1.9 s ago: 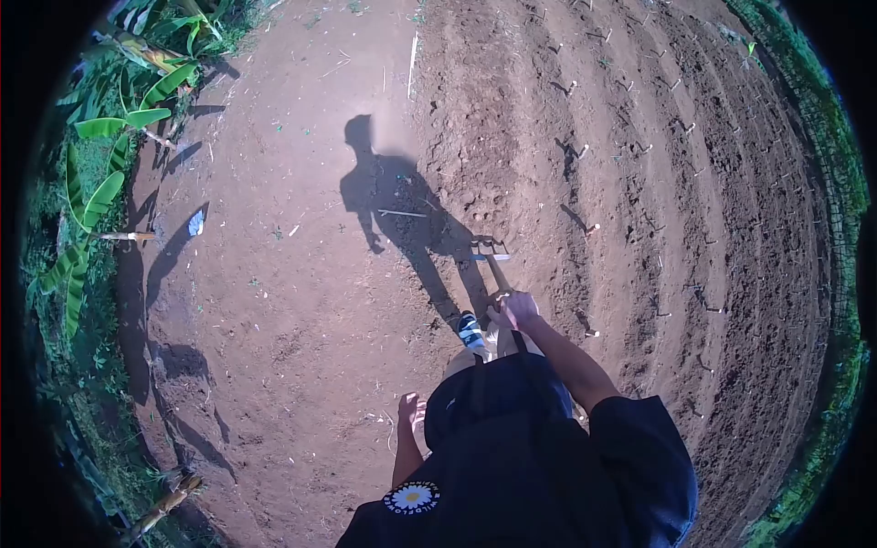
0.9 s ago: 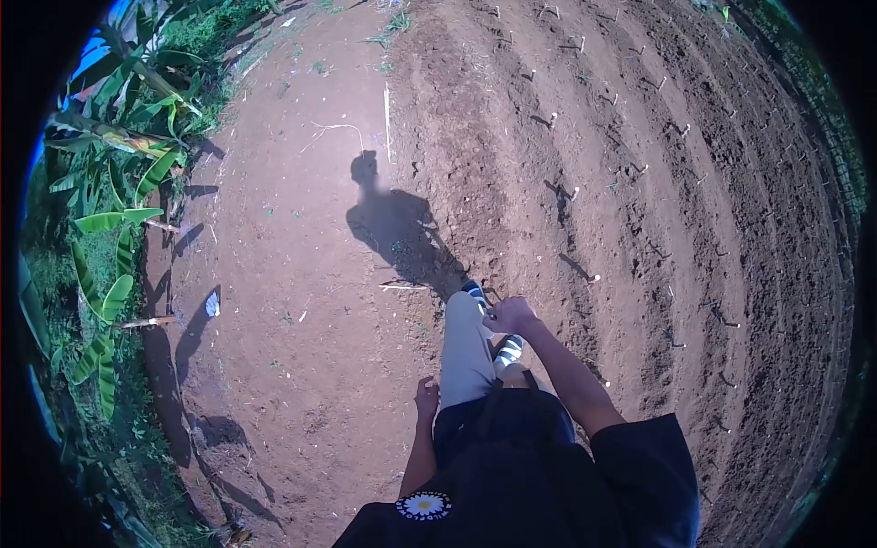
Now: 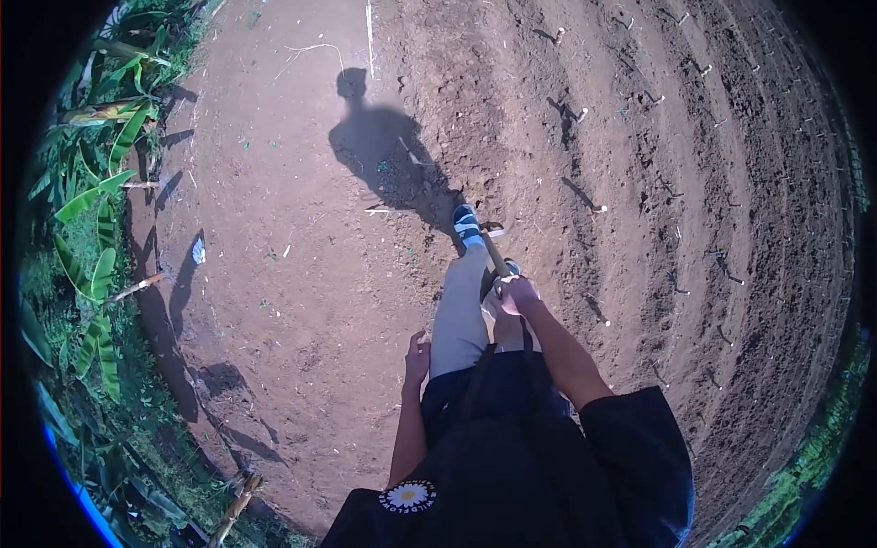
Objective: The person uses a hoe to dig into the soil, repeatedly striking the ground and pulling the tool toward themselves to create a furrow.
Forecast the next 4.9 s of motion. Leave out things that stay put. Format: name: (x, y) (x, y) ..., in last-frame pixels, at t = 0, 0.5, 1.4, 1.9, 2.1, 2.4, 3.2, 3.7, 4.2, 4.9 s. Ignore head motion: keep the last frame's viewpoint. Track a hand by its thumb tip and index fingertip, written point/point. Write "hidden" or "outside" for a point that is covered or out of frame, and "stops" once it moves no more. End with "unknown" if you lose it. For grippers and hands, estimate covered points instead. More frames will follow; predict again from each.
garden fork with wooden shaft and D-handle: (495, 255) (495, 278) (507, 326) (503, 310) (499, 317) (489, 372) (484, 353) (492, 332) (504, 316) (499, 282)
left hand: (427, 342)/(420, 331) (428, 409)/(423, 401) (487, 424)/(486, 419) (476, 424)/(475, 418) (466, 445)/(462, 438) (457, 467)/(454, 462) (433, 403)/(430, 395) (494, 358)/(483, 336) (509, 354)/(505, 330) (511, 330)/(517, 310)
right hand: (494, 300)/(507, 295) (495, 304)/(504, 295) (512, 381)/(519, 371) (519, 386)/(520, 372) (511, 378)/(517, 365) (486, 379)/(508, 361) (476, 370)/(484, 354) (476, 340)/(499, 324) (496, 346)/(510, 342) (509, 329)/(518, 326)

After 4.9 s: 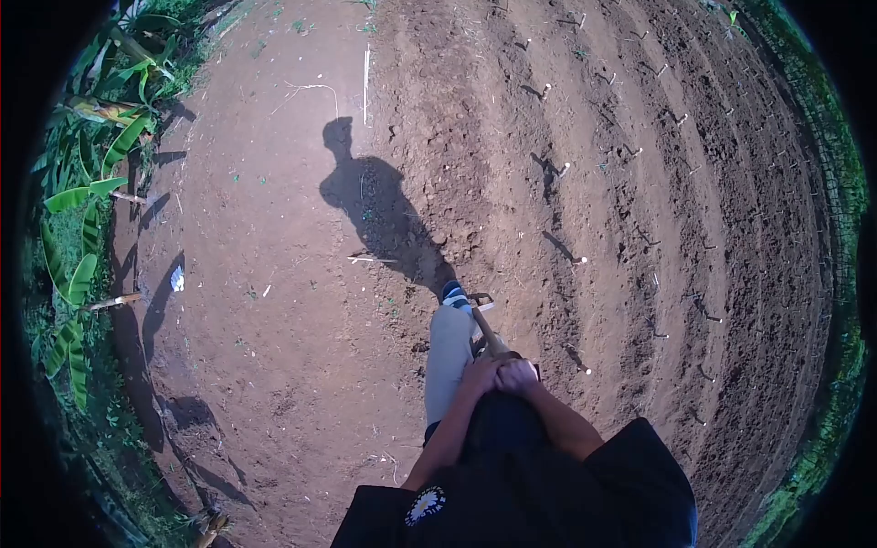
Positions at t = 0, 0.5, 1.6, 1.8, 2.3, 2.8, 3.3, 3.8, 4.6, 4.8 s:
garden fork with wooden shaft and D-handle: (485, 330) (489, 344) (483, 373) (487, 370) (472, 408) (479, 431) (492, 408) (500, 402) (485, 359) (486, 364)
left hand: (498, 377)/(503, 357) (434, 415)/(435, 403) (431, 494)/(423, 487) (439, 501)/(432, 494) (431, 509)/(424, 501) (422, 497)/(418, 491) (417, 452)/(412, 443) (428, 449)/(427, 444) (406, 420)/(401, 410) (404, 447)/(399, 439)
right hand: (495, 376)/(505, 373) (492, 374)/(501, 370) (487, 454)/(493, 447) (495, 455)/(497, 447) (472, 430)/(483, 419) (475, 446)/(489, 437) (488, 430)/(499, 423) (495, 435)/(503, 427) (476, 397)/(485, 392) (475, 396)/(483, 390)

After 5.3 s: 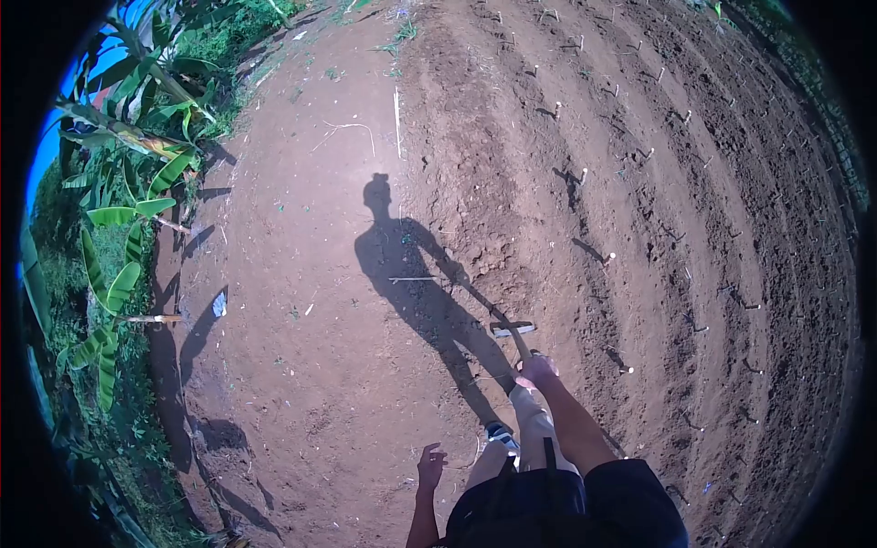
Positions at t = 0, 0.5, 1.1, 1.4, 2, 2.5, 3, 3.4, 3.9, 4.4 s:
garden fork with wooden shaft and D-handle: (522, 348) (519, 360) (523, 387) (524, 388) (508, 406) (513, 427) (527, 406) (534, 407) (539, 392) (530, 381)
left hand: (442, 454)/(439, 445) (453, 511)/(450, 504) (470, 520)/(467, 515) (470, 537)/(468, 533) (452, 532)/(450, 526) unknown
right hand: (515, 373)/(525, 369) (514, 375)/(530, 373) (522, 457)/(530, 458) (523, 473)/(529, 468) (504, 415)/(520, 406) (510, 442)/(512, 422) (513, 421)/(523, 402) (522, 443)/(533, 436) (528, 437)/(543, 436) (524, 425)/(534, 428)

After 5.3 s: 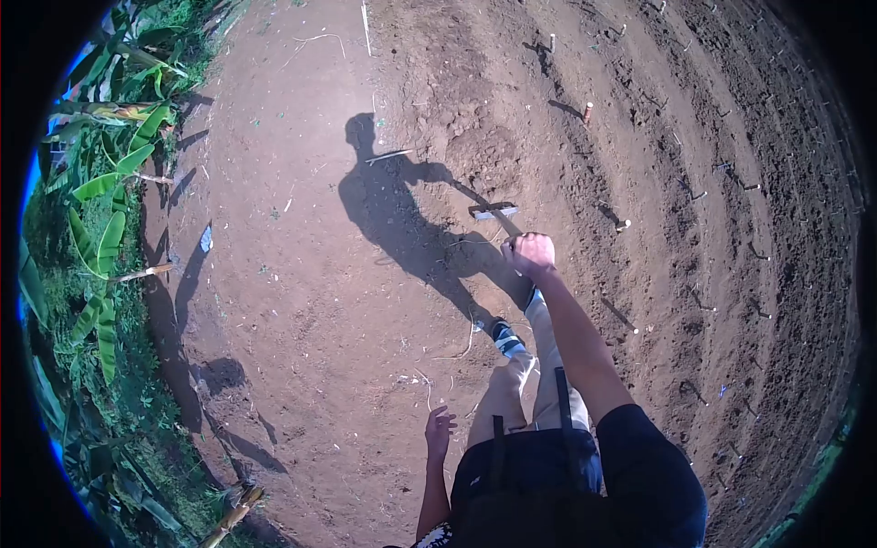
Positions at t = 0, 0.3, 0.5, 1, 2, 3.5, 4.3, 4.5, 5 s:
garden fork with wooden shaft and D-handle: (510, 227) (509, 247) (511, 255) (511, 275) (490, 293) (490, 209) (487, 245) (489, 269) (500, 301)
left hand: (447, 416)/(446, 408) (472, 449)/(471, 444) (491, 449)/(490, 443) (494, 395)/(491, 391) (443, 438)/(441, 431) (431, 295)/(430, 288) (433, 423)/(430, 416) (426, 441)/(422, 434) (461, 485)/(460, 478)
right hand: (509, 243)/(518, 249) (514, 286)/(520, 287) (520, 318)/(525, 318) (520, 359)/(525, 360) (492, 308)/(505, 292) (475, 249)/(496, 256) (471, 269)/(484, 261) (476, 292)/(489, 286) (503, 383)/(511, 379)

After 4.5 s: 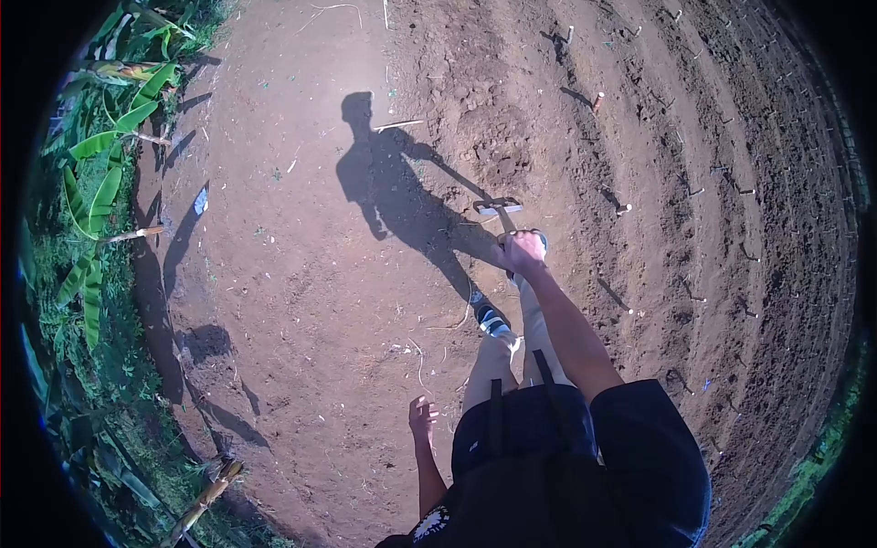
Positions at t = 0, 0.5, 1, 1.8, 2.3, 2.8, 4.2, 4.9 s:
garden fork with wooden shaft and D-handle: (508, 225) (509, 264) (514, 271) (509, 282) (520, 283) (520, 255) (519, 239) (527, 300)
left hand: (429, 402)/(424, 395) (459, 453)/(457, 447) (460, 470)/(458, 468) (450, 438)/(452, 433) (421, 402)/(421, 396) (430, 383)/(435, 383) (452, 432)/(450, 426) (478, 464)/(476, 459)
right hand: (495, 245)/(507, 242) (509, 345)/(516, 342) (517, 368)/(525, 364) (513, 300)/(529, 292) (525, 305)/(541, 300) (522, 290)/(533, 288) (530, 241)/(542, 241) (533, 378)/(539, 371)

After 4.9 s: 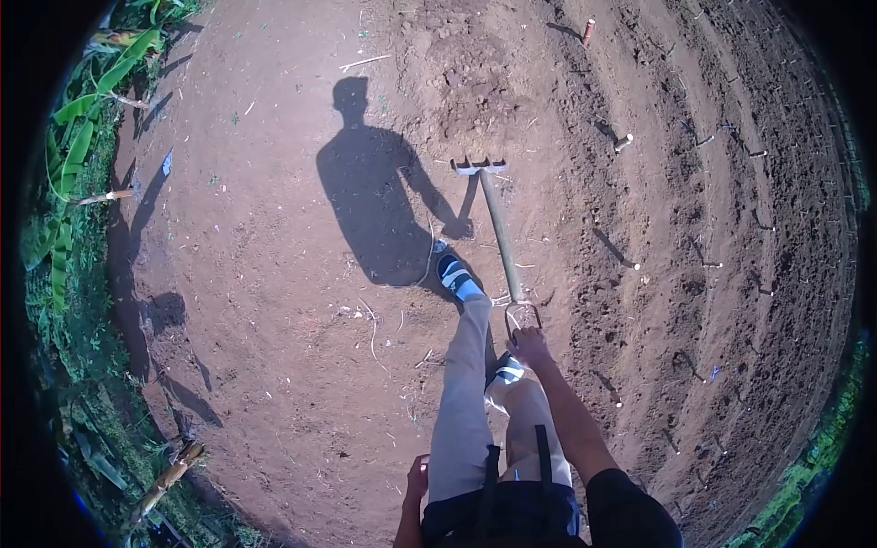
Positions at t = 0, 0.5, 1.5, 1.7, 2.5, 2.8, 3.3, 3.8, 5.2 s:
garden fork with wooden shaft and D-handle: (500, 236) (499, 221) (454, 134) (456, 142) (489, 130) (479, 96) (384, 134) (398, 128) (442, 119)
left hand: (430, 463)/(428, 456) (430, 469)/(427, 463) (356, 514)/(353, 501) (373, 346)/(372, 335) (516, 207)/(504, 157) (498, 164)/(495, 132) (371, 170)/(368, 148) (417, 176)/(375, 113) (462, 163)/(455, 155)
right hand: (507, 345)/(517, 336) (514, 337)/(523, 319) (461, 124)/(484, 117) (456, 129)/(497, 131) (500, 162)/(532, 174) (486, 119)/(510, 137) (386, 135)/(405, 145) (411, 125)/(420, 126) (470, 145)/(461, 138)

